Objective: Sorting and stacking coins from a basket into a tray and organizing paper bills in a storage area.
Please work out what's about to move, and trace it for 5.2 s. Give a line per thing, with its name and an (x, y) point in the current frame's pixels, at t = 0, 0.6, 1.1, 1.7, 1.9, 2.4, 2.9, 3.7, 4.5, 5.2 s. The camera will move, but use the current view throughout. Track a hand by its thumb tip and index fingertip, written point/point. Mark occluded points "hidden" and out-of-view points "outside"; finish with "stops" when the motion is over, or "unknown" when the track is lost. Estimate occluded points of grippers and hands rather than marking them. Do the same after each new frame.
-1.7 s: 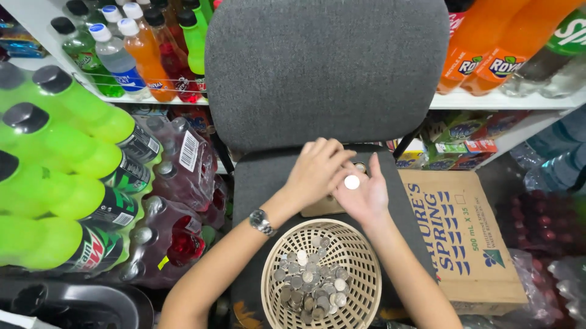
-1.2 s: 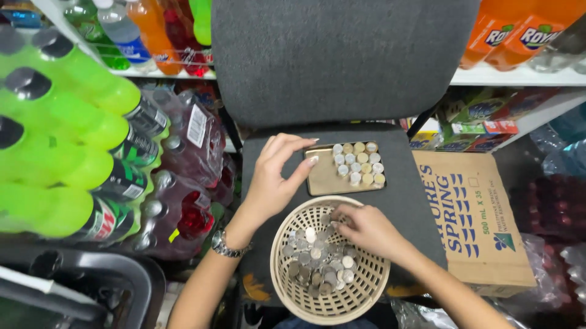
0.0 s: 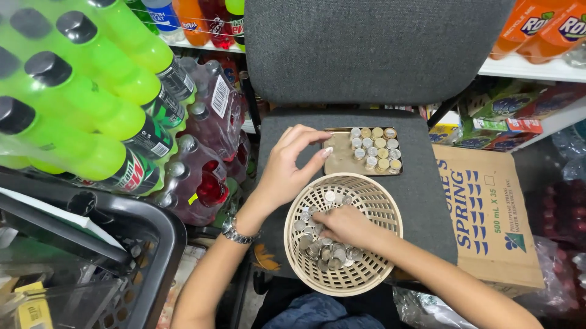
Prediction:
stack of silver coins: hidden hidden hidden hidden hidden (342, 216) hidden hidden hidden (340, 227)
left hand: (328, 151)/(330, 136) (328, 155)/(331, 142) (327, 157)/(332, 143) (328, 161)/(333, 147) (325, 162)/(330, 148) (326, 200)/(331, 186) (311, 205)/(313, 193) (300, 206)/(304, 195) (305, 208)/(308, 197) (307, 209)/(326, 193)
right hand: (323, 232)/(317, 221) (332, 202)/(334, 204) (322, 238)/(324, 228) (322, 241)/(324, 230) (322, 236)/(325, 230) (358, 184)/(329, 196) (315, 227)/(312, 222) (314, 262)/(314, 244) (310, 248)/(322, 245) (339, 225)/(343, 234)

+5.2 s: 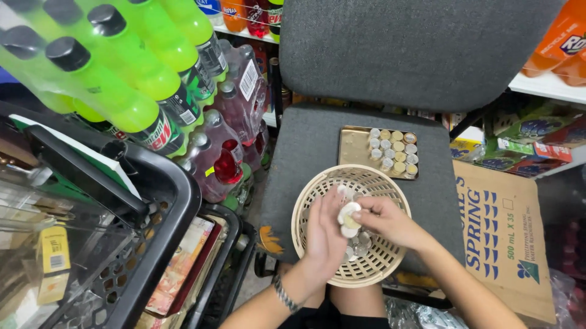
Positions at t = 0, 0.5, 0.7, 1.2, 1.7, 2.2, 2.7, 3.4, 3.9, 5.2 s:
stack of silver coins: (349, 219) (338, 216) (338, 216) (347, 216) (344, 217) (341, 215) (343, 215) (341, 208) (345, 209) (395, 187)
left hand: (319, 196)/(340, 185) (333, 190)/(352, 178) (332, 191)/(351, 180) (336, 187)/(362, 177) (337, 189)/(361, 177) (335, 188)/(357, 177) (331, 185)/(355, 176) (329, 184)/(350, 173) (332, 187)/(349, 172) (322, 188)/(342, 178)
right hand: (349, 217)/(351, 227) (357, 206)/(353, 193) (366, 207)/(362, 201) (370, 208)/(365, 197) (361, 209)/(357, 200) (354, 199)/(357, 188) (344, 203)/(347, 201) (366, 181)/(349, 183) (345, 203)/(352, 205) (392, 164)/(379, 170)

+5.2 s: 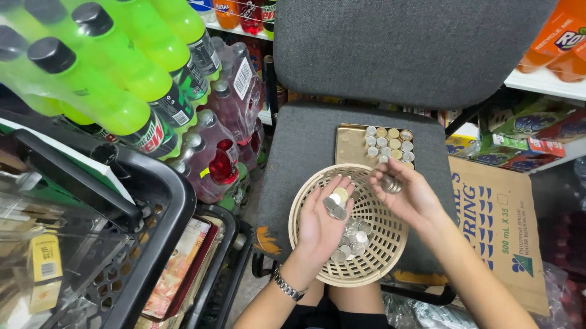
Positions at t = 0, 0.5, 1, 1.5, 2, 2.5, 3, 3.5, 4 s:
stack of silver coins: (391, 184) (373, 206) (375, 190) (373, 192) (371, 195) (379, 185) (361, 196) (367, 201) (372, 207)
left hand: (317, 186)/(338, 176) (312, 185)/(334, 173) (323, 187)/(344, 173) (325, 187)/(342, 172) (331, 192)/(338, 172) (321, 187)/(334, 169) (306, 185)/(330, 169) stops
right hand: (388, 161)/(375, 167) (389, 168)/(347, 185) (345, 197)/(355, 188) (347, 202)/(358, 192) (345, 200)/(349, 202) (376, 169)/(378, 175) (334, 218)/(330, 203) (342, 187)/(334, 185) (339, 215)/(334, 207)

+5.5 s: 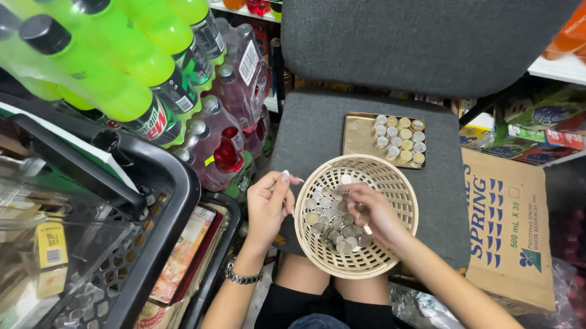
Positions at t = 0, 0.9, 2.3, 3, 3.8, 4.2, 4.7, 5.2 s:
stack of silver coins: (361, 208) hidden hidden (351, 208) (356, 204) (364, 202) (373, 208) (367, 203)
left hand: (285, 174)/(299, 182) (283, 181)/(297, 184) (281, 180)/(296, 183) (286, 182)/(300, 185) (302, 186)/(315, 190) (313, 186)/(325, 190) (333, 195)/(341, 195) (353, 196)/(359, 188)
right hand: (352, 193)/(341, 188) (320, 235)/(314, 229) (336, 223)/(335, 224) (333, 222)/(336, 215) (342, 196)/(348, 202) (352, 196)/(348, 181) (373, 189)/(358, 185) (388, 176)/(353, 177)

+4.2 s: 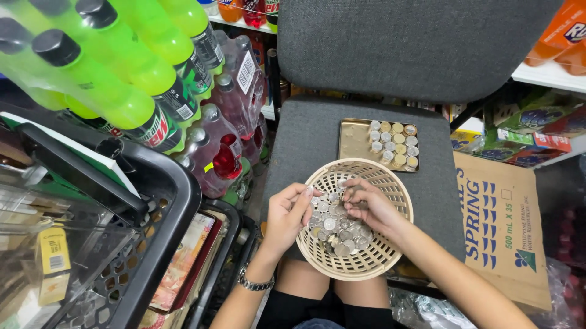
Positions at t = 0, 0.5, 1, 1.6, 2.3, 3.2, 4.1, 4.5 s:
stack of silver coins: (360, 205) (369, 210) (363, 205) (370, 207) (369, 207) (368, 206) (368, 204) (388, 141)
left hand: (310, 189)/(321, 193) (330, 197)/(337, 197) (348, 197)/(354, 190) (361, 210)/(353, 180) (365, 217)/(356, 184) (366, 219)/(351, 184) (367, 214)/(355, 194) (365, 152)/(372, 137)
right hand: (349, 199)/(344, 185) (368, 192)/(353, 188) (381, 178)/(349, 181) (411, 181)/(351, 181) (413, 186)/(354, 182) (413, 187)/(355, 182) (383, 190)/(353, 185) (382, 160)/(365, 135)

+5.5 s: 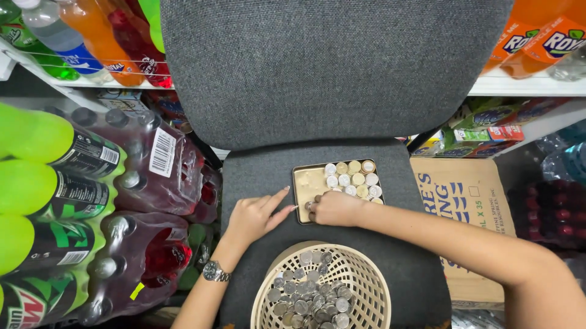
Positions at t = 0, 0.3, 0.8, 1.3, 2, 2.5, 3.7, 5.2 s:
stack of silver coins: (310, 207) (310, 205) (319, 210) (319, 210) (318, 207) (328, 204) (338, 204) (338, 204)
left hand: (291, 209)/(288, 191) (289, 209)/(288, 195) (336, 154)/(340, 154) (337, 183)/(340, 161) (314, 217)/(308, 211) (323, 214)/(317, 209) (331, 208)/(325, 195) (342, 183)/(344, 173)
right hand: (317, 214)/(316, 215) (317, 214)/(315, 215) (333, 137)/(306, 142) (376, 156)/(365, 150) (384, 186)/(376, 183) (376, 189)/(370, 186) (362, 209)/(355, 193) (405, 166)/(379, 166)

